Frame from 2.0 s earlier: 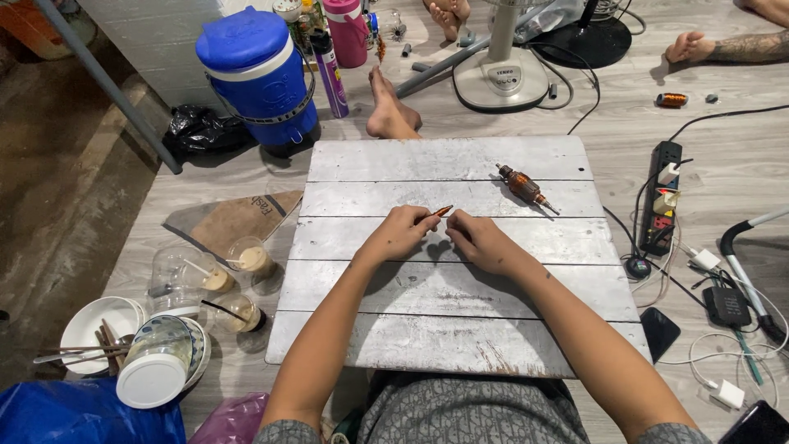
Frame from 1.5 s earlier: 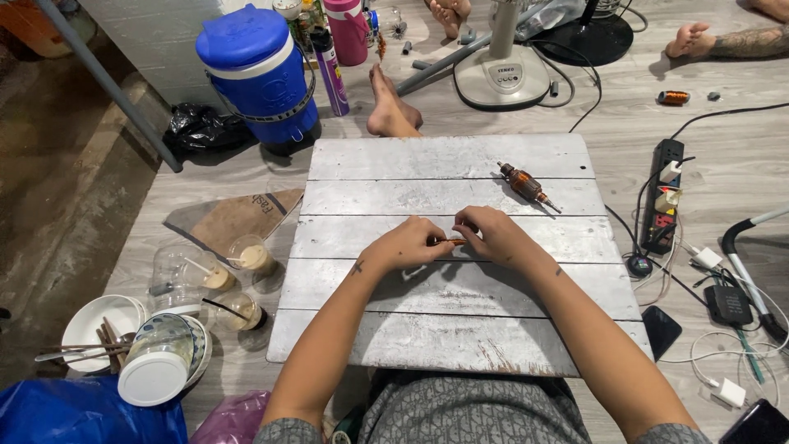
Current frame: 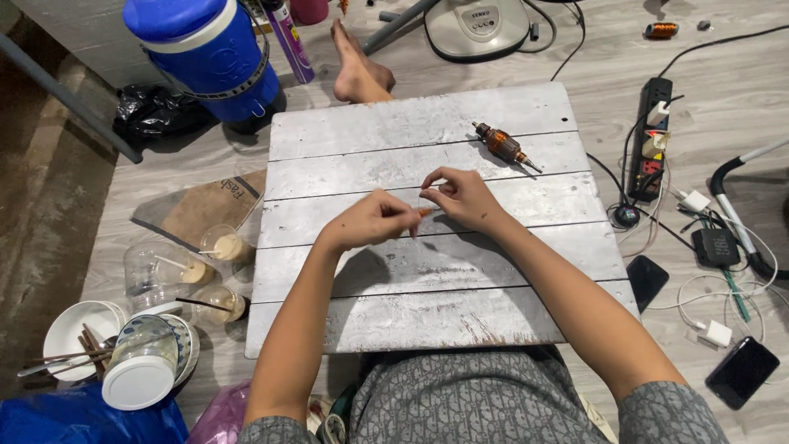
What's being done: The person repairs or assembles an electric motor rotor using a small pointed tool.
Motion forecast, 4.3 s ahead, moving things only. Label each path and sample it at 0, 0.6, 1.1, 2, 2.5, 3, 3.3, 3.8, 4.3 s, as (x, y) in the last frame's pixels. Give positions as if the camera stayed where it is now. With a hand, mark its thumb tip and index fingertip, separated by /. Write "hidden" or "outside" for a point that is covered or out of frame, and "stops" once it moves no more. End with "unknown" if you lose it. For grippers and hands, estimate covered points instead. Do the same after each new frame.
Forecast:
small pointed stick wound with copper wire: (419, 212) (392, 180) (411, 193) (400, 185) (384, 173) (387, 177) (383, 171) stops
left hand: (416, 219)/(411, 236) (393, 195)/(394, 201) (404, 206)/(408, 213) (407, 188)/(399, 189) (395, 177)/(385, 187) (395, 180)/(385, 190) (393, 174)/(384, 183) stops
right hand: (424, 193)/(423, 189) (419, 211)/(419, 203) (414, 218)/(415, 209) unknown

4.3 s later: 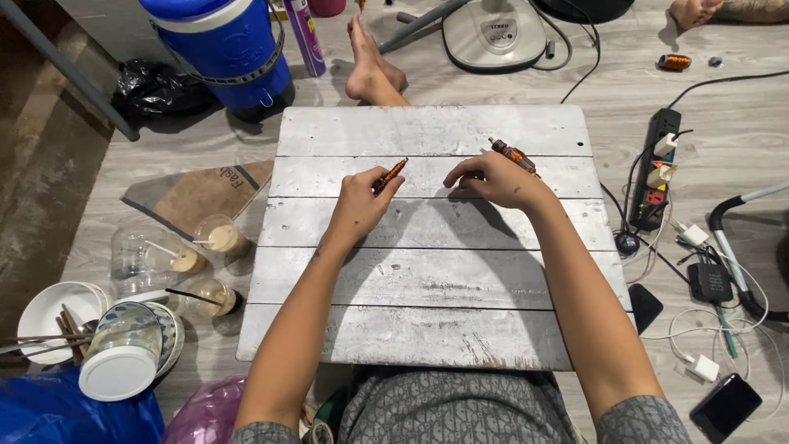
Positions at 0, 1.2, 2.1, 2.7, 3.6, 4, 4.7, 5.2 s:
small pointed stick wound with copper wire: (391, 174) (359, 152) (361, 155) (409, 192) (419, 193) (424, 208) (422, 198) (441, 227)
left hand: (401, 180)/(394, 184) (369, 157)/(365, 171) (371, 159)/(370, 170) (416, 201)/(405, 208) (410, 202)/(414, 215) (423, 211)/(424, 223) (414, 207)/(415, 217) (431, 238)/(430, 249)
right hand: (462, 187)/(445, 184) (450, 184)/(451, 179) (444, 181)/(443, 165) (426, 199)/(424, 198) (432, 204)/(426, 197) (437, 210)/(434, 204) (431, 215)/(429, 210) (438, 210)/(441, 203)

